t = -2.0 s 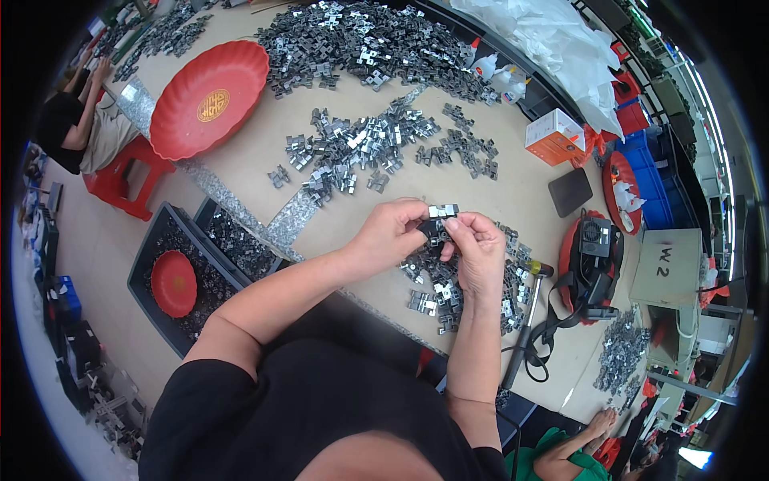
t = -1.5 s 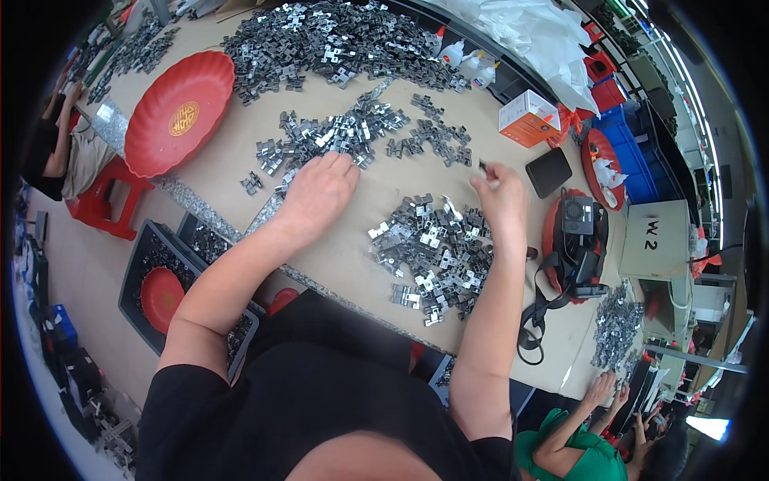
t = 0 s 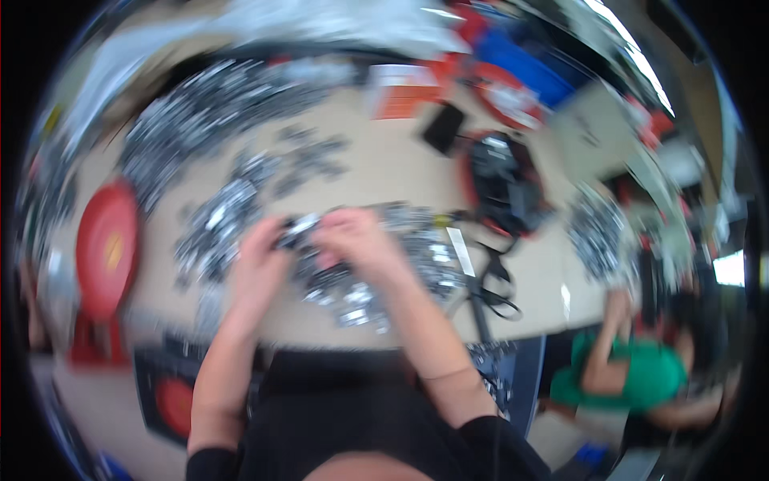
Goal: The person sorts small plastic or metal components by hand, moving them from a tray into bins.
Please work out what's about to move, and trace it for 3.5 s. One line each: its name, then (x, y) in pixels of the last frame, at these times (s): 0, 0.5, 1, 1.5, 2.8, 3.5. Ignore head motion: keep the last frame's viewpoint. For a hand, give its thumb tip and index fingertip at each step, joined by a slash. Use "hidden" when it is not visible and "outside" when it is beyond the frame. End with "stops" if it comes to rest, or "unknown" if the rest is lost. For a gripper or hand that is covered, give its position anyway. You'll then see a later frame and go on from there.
metal hinge: (303, 226) (272, 236) (279, 230) hidden hidden hidden
small bunch of metal hinge plates: (305, 158) (305, 158) (305, 158) (305, 158) (304, 151) (277, 231)
left hand: (277, 256)/(289, 223) (273, 254)/(273, 252) (274, 249)/(273, 252) (298, 266)/(286, 228) (286, 204)/(285, 176) (247, 210)/(244, 187)
right hand: (317, 237)/(317, 236) (291, 246)/(294, 242) (293, 240)/(298, 238) (362, 232)/(372, 224) (318, 141)/(322, 117) (282, 239)/(281, 208)

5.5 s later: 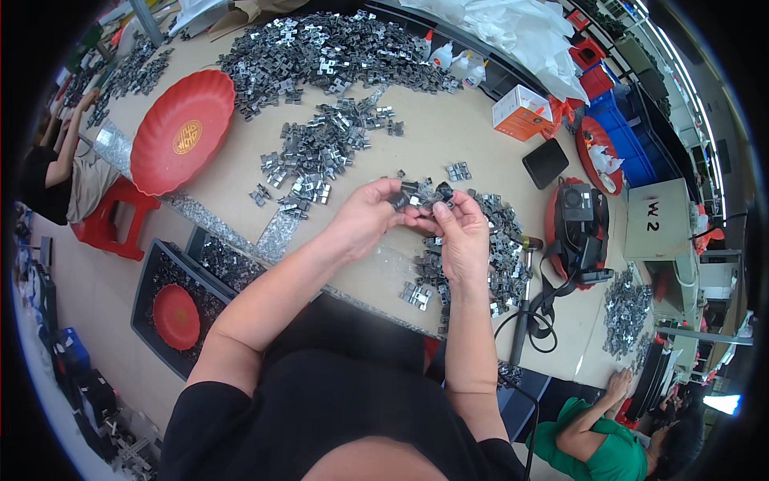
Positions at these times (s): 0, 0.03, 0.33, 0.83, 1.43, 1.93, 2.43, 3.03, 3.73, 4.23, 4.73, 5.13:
metal hinge: (416, 200) (418, 199) (414, 204) (408, 219) (396, 202) (406, 222) (411, 230) (413, 227) hidden hidden hidden hidden
left hand: (407, 209)/(420, 194) (409, 214)/(422, 200) (402, 209)/(409, 199) (400, 226)/(413, 219) (384, 201)/(393, 204) (394, 217)/(400, 221) (401, 249)/(407, 240) (398, 251)/(408, 238) (313, 210)/(326, 196) (342, 210)/(347, 189) (387, 227)/(404, 210) (390, 227)/(406, 215)
right hand: (439, 208)/(444, 195) (434, 209)/(439, 197) (435, 213)/(439, 200) (422, 224)/(422, 215) (427, 224)/(436, 204) (415, 228)/(417, 220) (420, 239)/(422, 230) (425, 234)/(425, 229) (437, 194)/(432, 181) (414, 178)/(419, 166) (405, 233)/(420, 212) (411, 235)/(415, 227)

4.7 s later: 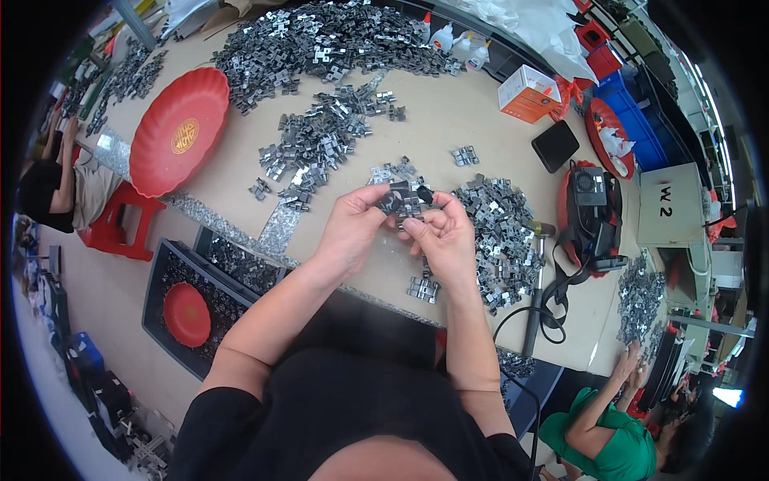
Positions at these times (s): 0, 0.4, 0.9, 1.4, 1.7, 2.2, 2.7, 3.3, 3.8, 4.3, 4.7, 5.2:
metal hinge: (406, 204) (409, 211) (418, 211) (408, 222) (489, 217) hidden hidden hidden hidden hidden hidden hidden
metal hinge: hidden hidden hidden hidden hidden (302, 194) (357, 207) (382, 220) (385, 226) (383, 226) (385, 224) (390, 235)
left hand: (393, 216)/(409, 198) (395, 216)/(411, 203) (405, 232)/(420, 202) (385, 244)/(399, 231) (279, 217)/(292, 194) (274, 216)/(285, 190) (358, 211)/(365, 191) (370, 223)/(381, 209) (371, 224)/(380, 214) (369, 228)/(376, 217) (375, 241)/(382, 221) (373, 257)/(384, 251)
right hand: (411, 222)/(426, 200) (417, 224)/(421, 216) (425, 224)/(423, 216) (417, 234)/(417, 228) (502, 212)/(503, 208) (434, 199)/(446, 185) (439, 195)/(447, 183) (395, 235)/(405, 211) (395, 232)/(396, 221) (393, 236)/(393, 222) (396, 237)/(394, 228) (396, 242)/(396, 238)

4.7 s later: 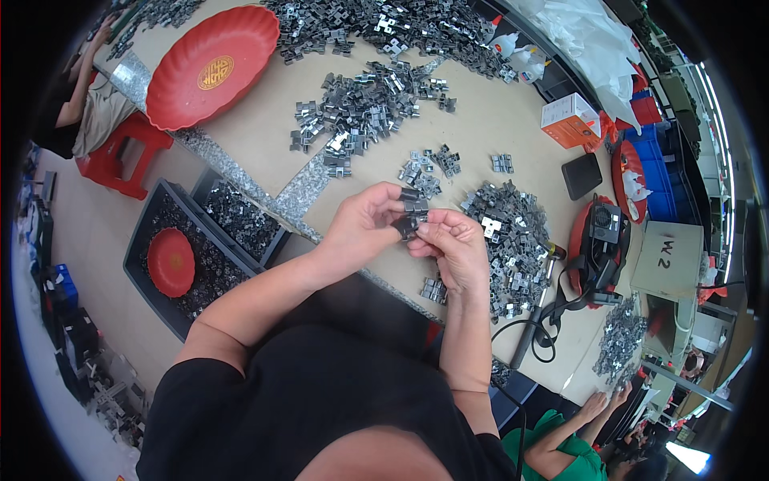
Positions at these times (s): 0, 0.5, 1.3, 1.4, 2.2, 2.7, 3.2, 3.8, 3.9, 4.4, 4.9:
metal hinge: hidden hidden (332, 153) (335, 149) (406, 206) (407, 208) (409, 213) (408, 211) (407, 210) (411, 216) (413, 217)
left hand: (402, 226)/(416, 207) (392, 241)/(405, 238) (329, 192)/(331, 170) (326, 197)/(329, 171) (391, 208)/(402, 197) (394, 202)/(406, 202) (390, 217)/(404, 211) (388, 212)/(404, 208) (386, 215)/(403, 210) (399, 234)/(408, 224) (379, 230)/(393, 217)
right hand: (423, 226)/(422, 216) (421, 231)/(421, 227) (447, 220)/(457, 211) (450, 202)/(465, 197) (419, 220)/(428, 207) (413, 222)/(418, 209) (418, 226)/(420, 218) (416, 222)/(418, 213) (414, 222)/(416, 213) (418, 225)/(418, 221) (426, 224)/(424, 221)

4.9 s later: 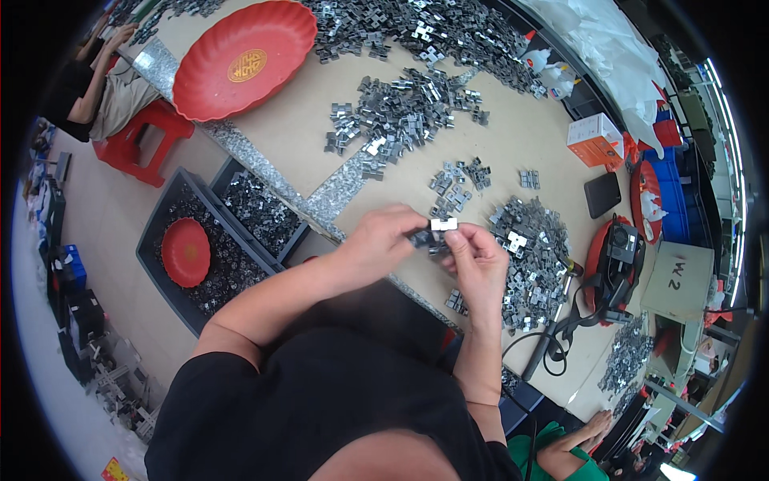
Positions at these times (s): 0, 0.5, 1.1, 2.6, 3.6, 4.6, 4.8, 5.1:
metal hinge: hidden (366, 159) (403, 190) (437, 221) (504, 210) hidden hidden hidden
metal hinge: hidden hidden hidden hidden hidden (408, 194) (429, 222) (433, 222)
left hand: (409, 238)/(425, 226) (346, 187)/(359, 173) (392, 197)/(404, 183) (429, 220)/(436, 222) (353, 171)/(360, 143) (397, 221)/(413, 184) (410, 237)/(433, 204) (414, 229)/(435, 211)
right hand: (456, 235)/(454, 232) (482, 222)/(495, 212) (453, 211)/(476, 190) (449, 228)/(446, 223) (514, 227)/(514, 223) (444, 226)/(457, 214) (436, 238)/(449, 225) (438, 237)/(452, 223)

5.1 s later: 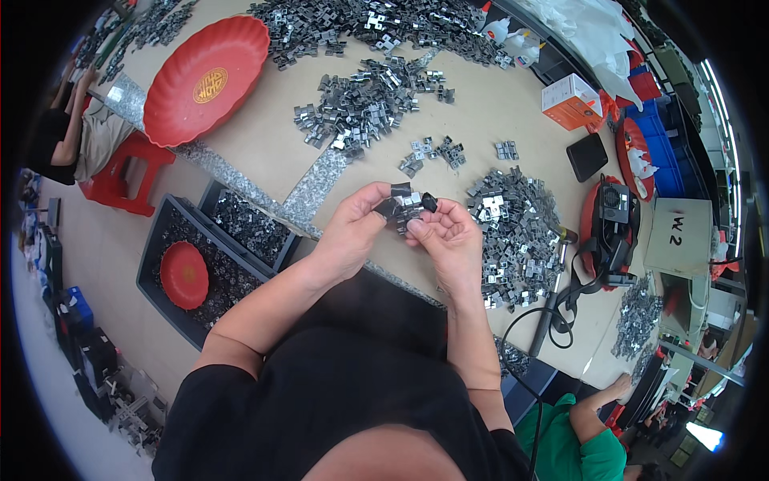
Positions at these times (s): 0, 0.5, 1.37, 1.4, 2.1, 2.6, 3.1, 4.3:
metal hinge: hidden hidden hidden hidden (355, 155) (392, 173) (397, 173) (414, 209)
left hand: (390, 218)/(409, 197) (399, 219)/(419, 201) (375, 220)/(389, 205) (367, 211)/(382, 195) (349, 165)/(358, 155) (366, 180)/(378, 168) (375, 177)/(385, 173) (393, 234)/(409, 223)
right hand: (417, 222)/(429, 206) (421, 221)/(422, 213) (424, 217)/(422, 218) (427, 216)/(424, 218) (401, 178)/(422, 150) (449, 155)/(453, 139) (435, 173)/(446, 161) (428, 216)/(428, 211)

